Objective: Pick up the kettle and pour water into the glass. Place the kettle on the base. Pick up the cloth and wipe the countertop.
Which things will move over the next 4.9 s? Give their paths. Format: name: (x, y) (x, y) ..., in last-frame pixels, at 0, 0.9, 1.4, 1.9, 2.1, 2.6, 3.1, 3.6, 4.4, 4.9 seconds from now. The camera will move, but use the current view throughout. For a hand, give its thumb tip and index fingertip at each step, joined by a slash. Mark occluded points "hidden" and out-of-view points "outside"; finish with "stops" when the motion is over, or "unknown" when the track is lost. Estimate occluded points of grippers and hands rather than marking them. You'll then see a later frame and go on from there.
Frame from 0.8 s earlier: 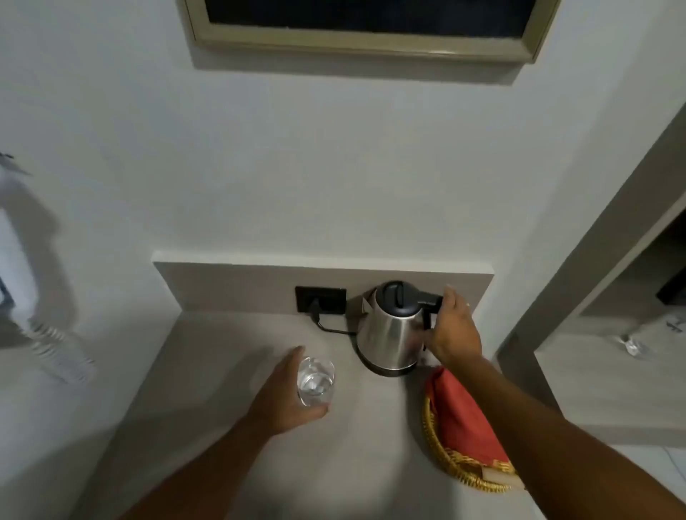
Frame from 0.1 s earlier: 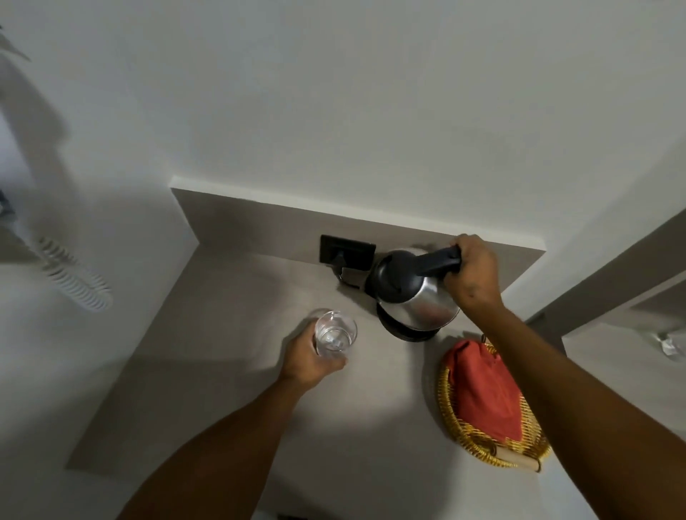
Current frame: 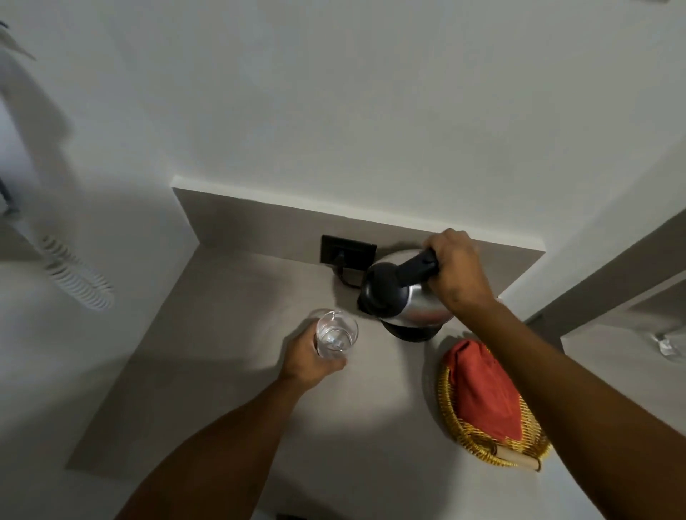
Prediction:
stainless steel electric kettle: (407, 289) (386, 282) (387, 271) (389, 273) (386, 288) (414, 287) (426, 290) stops
clear drinking glass: (336, 335) (334, 336) (336, 336) (335, 336) (334, 336) (335, 336) (333, 336) (334, 335) (335, 335) (293, 318)
red cloth: (483, 390) (483, 390) (483, 390) (483, 390) (483, 390) (483, 390) (483, 390) (470, 372) (398, 352) (328, 355)
left hand: (347, 365)/(333, 324) (338, 366)/(331, 332) (340, 369)/(333, 331) (343, 368)/(333, 329) (342, 367)/(334, 330) (342, 370)/(336, 324) (340, 370)/(335, 332) (340, 371)/(321, 322) (350, 368)/(333, 316) (314, 340)/(296, 302)
right hand: (430, 268)/(427, 259) (364, 272)/(361, 261) (367, 254)/(364, 251) (373, 250)/(367, 246) (381, 266)/(378, 261) (463, 278)/(459, 267) (479, 289)/(478, 276) (452, 367)/(489, 346) (402, 358)/(413, 342) (288, 377)/(288, 361)

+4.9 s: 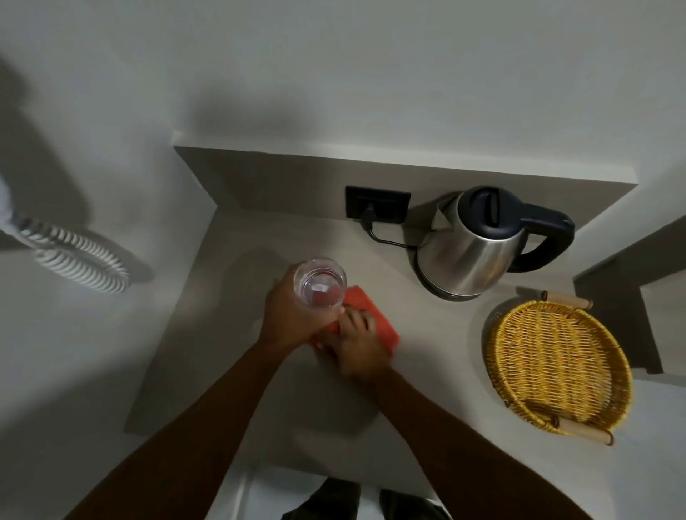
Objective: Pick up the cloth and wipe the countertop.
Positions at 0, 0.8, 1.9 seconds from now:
clear drinking glass: (319, 285) (322, 297) (367, 308)
red cloth: (361, 321) (392, 306) (502, 322)
left hand: (344, 308)/(321, 267) (349, 320)/(321, 280) (376, 345)/(354, 285)
right hand: (320, 345)/(319, 328) (368, 311)/(375, 292) (478, 330)/(501, 299)

